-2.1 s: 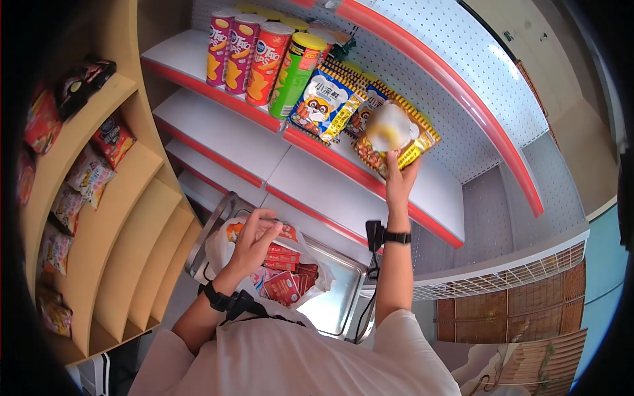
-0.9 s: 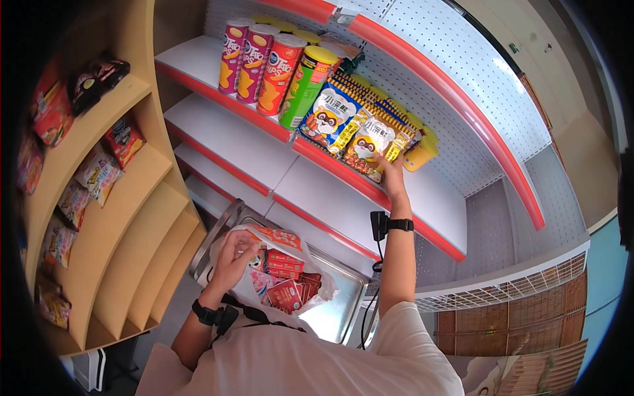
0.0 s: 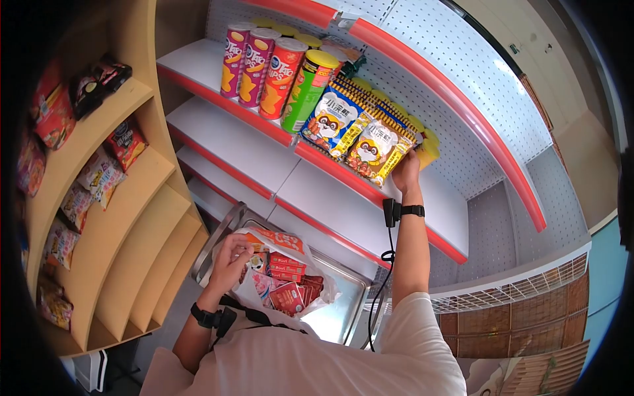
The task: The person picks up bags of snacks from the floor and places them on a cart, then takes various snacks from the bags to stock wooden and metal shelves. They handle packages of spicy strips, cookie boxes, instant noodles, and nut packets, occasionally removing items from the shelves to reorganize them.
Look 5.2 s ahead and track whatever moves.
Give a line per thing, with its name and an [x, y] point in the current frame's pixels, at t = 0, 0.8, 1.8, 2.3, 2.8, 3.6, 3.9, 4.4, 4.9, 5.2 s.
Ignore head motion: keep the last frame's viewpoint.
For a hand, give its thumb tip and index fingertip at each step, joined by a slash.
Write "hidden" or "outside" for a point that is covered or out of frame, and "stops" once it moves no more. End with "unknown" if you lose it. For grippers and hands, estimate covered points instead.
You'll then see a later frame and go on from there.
red and black snack bags: hidden hidden [240, 274] [256, 265] [272, 266] [333, 255] [304, 247] [302, 258] [437, 183] [419, 169]
left hand: [252, 251]/[247, 240] [246, 256]/[245, 249] [250, 298]/[241, 287] [247, 271]/[251, 252] [255, 275]/[264, 259] [284, 270]/[282, 238] [301, 262]/[295, 239] [300, 263]/[290, 235] [268, 252]/[263, 235] [254, 250]/[251, 239]
right hand: [408, 145]/[395, 138] [425, 166]/[416, 162] [287, 303]/[292, 279] [272, 300]/[274, 280] [295, 300]/[298, 279] [351, 267]/[365, 249] [328, 272]/[332, 254] [308, 274]/[317, 253] [442, 192]/[450, 183] [425, 176]/[428, 167]

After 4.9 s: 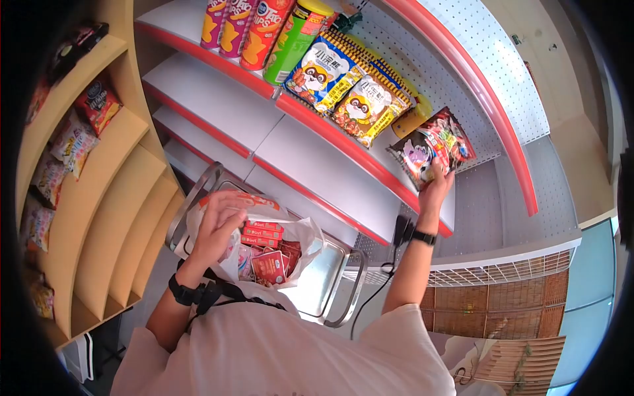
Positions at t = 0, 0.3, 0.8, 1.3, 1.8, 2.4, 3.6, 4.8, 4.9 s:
red and black snack bags: [433, 148] [412, 134] [406, 140] stops
pink snack bags: [246, 261] [246, 261] [246, 261] [246, 261] [246, 261] [250, 262] [425, 153] stops
left hand: [242, 214]/[237, 196] [227, 213]/[223, 200] [225, 217]/[223, 207] [266, 262]/[263, 253] [221, 235]/[211, 220] [235, 253]/[229, 227] [256, 232]/[260, 226] [229, 227]/[232, 222] [229, 226]/[232, 221]
right hand: [436, 159]/[444, 152] [416, 142]/[420, 134] [416, 146]/[419, 138] [425, 183]/[435, 179] [277, 243]/[288, 225] [269, 273]/[272, 250] [423, 166]/[421, 160] [421, 173]/[427, 163] [421, 171]/[425, 161]

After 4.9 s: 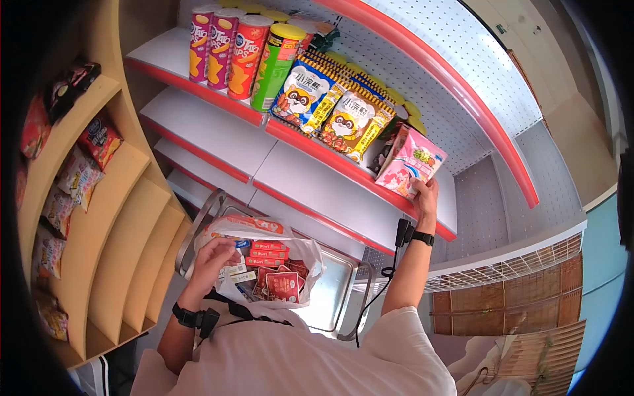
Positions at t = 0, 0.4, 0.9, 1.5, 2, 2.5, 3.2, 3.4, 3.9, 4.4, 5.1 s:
red and black snack bags: [389, 145] [389, 145] [389, 145] [389, 145] [389, 145] [389, 145] [389, 145] [389, 145] [389, 145] [389, 145] [429, 123]
pink snack bags: [410, 163] [398, 157] [407, 161] [410, 161] [408, 157] [407, 159] [402, 157] [405, 158] [396, 152] [404, 156] [398, 156]
left hand: [231, 249]/[234, 244] [242, 250]/[245, 247] [270, 245]/[271, 240] [384, 189]/[394, 169] [390, 192]/[393, 165] [391, 192]/[394, 170] [394, 184]/[400, 157] [389, 179]/[394, 145] [361, 156]/[359, 123] [397, 175]/[395, 138] [386, 172]/[392, 139]
right hand: [414, 178]/[418, 167] [399, 165]/[402, 153] [404, 172]/[412, 156] [401, 171]/[424, 153] [403, 165]/[423, 147] [404, 169]/[412, 149] [448, 146]/[422, 134] [428, 157]/[416, 148] [398, 159]/[411, 145] [412, 160]/[416, 147] [439, 138]/[426, 133]

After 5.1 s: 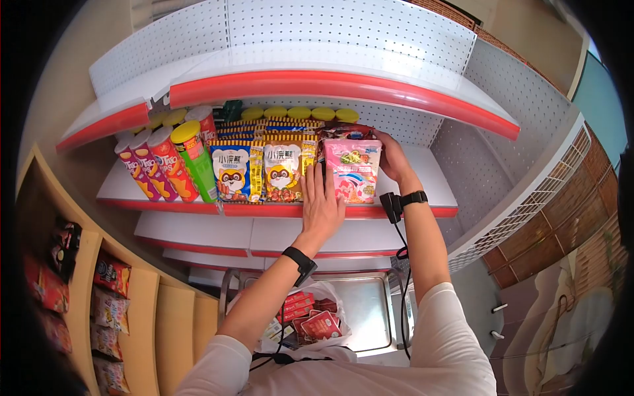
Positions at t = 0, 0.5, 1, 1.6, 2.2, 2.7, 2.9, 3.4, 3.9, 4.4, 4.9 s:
pink snack bags: [353, 170] [349, 168] [351, 168] [345, 171] [342, 181] stops
red nut packets: [320, 326] [320, 326] [320, 326] [320, 326] [320, 326] [320, 326] [313, 334] [307, 342] [302, 345] [308, 349] [320, 363]
left hand: [342, 197]/[326, 166] [363, 213]/[368, 190] [363, 211]/[361, 183] [338, 207]/[318, 178] [294, 256]/[283, 233] [282, 343]/[274, 330] [269, 362]/[257, 341] [278, 370]/[272, 363] [277, 377]/[274, 370] [292, 346]/[282, 333] [297, 342]/[314, 334]
right hand: [379, 130]/[367, 132] [360, 128]/[361, 127] [383, 145]/[368, 146] [374, 152]/[353, 155] [384, 218]/[388, 206] [314, 333]/[311, 320] [318, 330]/[319, 313] [315, 350]/[317, 329] [302, 351]/[313, 343] [318, 352]/[316, 343] [343, 366]/[343, 353]

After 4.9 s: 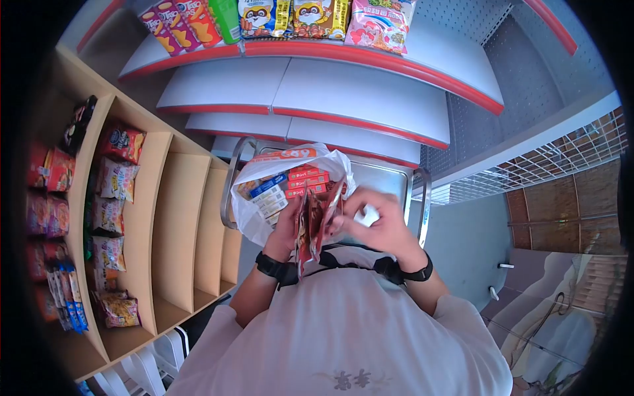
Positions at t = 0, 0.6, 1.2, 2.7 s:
red nut packets: [313, 223] [319, 213] [318, 207] [336, 185]
left hand: [293, 191]/[317, 190] [305, 186]/[348, 203] [296, 187]/[335, 200] [288, 185]/[305, 182]
right hand: [338, 227]/[342, 211] [331, 219]/[336, 196] [328, 207]/[328, 184] [354, 179]/[357, 171]

